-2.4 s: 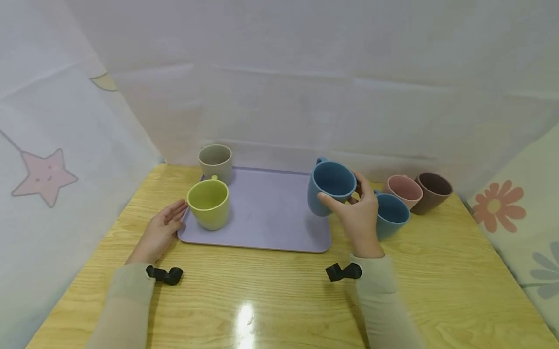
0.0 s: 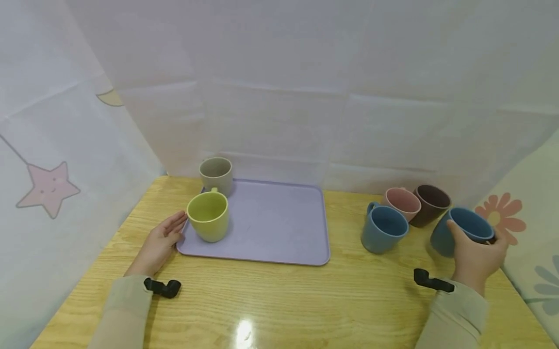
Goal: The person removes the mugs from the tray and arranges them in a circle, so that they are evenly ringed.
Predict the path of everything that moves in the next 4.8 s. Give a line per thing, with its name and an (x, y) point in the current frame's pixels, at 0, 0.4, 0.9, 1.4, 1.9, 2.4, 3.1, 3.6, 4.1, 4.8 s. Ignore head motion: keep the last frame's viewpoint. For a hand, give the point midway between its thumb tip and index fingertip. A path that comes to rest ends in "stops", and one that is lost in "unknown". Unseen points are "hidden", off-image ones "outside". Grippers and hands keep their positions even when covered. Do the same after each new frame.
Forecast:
large blue mug: (461, 230) (454, 233) stops
right hand: (463, 223) (455, 225) (452, 226) (452, 225) (463, 207) (409, 191) (326, 202) (261, 212) (224, 209) (202, 207)

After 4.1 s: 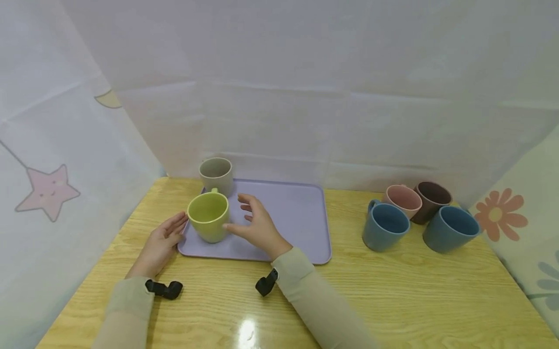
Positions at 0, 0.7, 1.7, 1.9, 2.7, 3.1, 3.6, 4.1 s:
yellow-green mug: (209, 216) (208, 217) (218, 215) (223, 217) (239, 223) (249, 227) stops
right hand: (224, 210) (203, 208) (212, 209) (217, 211) (234, 217) (245, 221) stops

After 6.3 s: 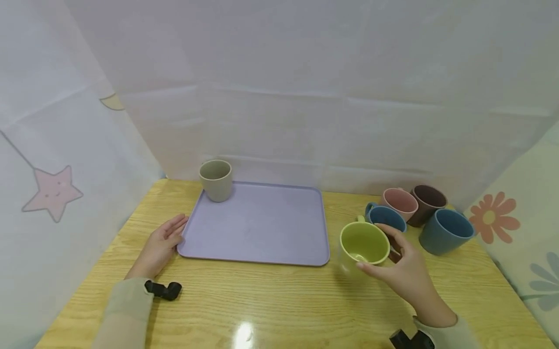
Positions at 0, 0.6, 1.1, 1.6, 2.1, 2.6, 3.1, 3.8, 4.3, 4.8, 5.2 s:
yellow-green mug: (363, 248) (391, 272) (408, 272) (415, 264) (413, 260) stops
right hand: (360, 244) (388, 262) (406, 262) (416, 256) (416, 254) (411, 255) (417, 243) (350, 212) (308, 198) (268, 188) (240, 185)

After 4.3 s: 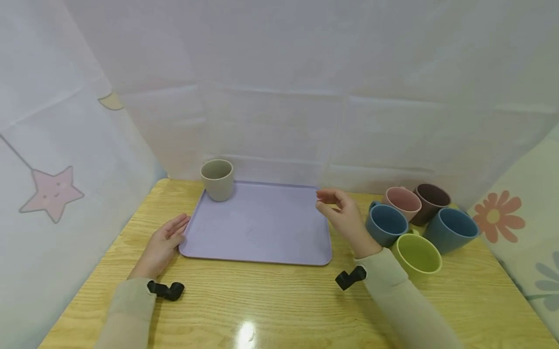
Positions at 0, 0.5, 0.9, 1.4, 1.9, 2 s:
right hand: (310, 198) (270, 188) (242, 185) (225, 178) (217, 173) (212, 173)

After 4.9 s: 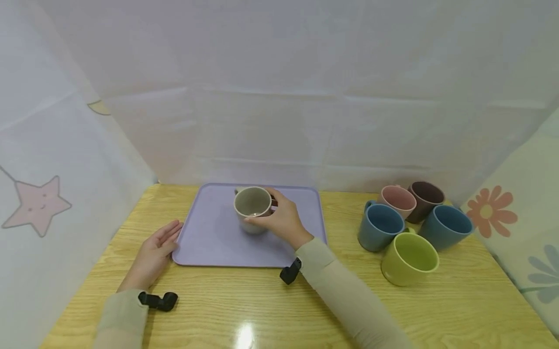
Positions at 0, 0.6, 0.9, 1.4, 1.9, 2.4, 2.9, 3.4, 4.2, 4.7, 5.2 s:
gray mug: (252, 209) (284, 216) (303, 215) (345, 212) (409, 212) (466, 222) (488, 245) (474, 262) (460, 265) (458, 262) (457, 261)
right hand: (245, 205) (279, 213) (297, 213) (345, 210) (413, 209) (476, 219) (495, 241) (483, 257) (466, 259) (462, 256) (460, 257)

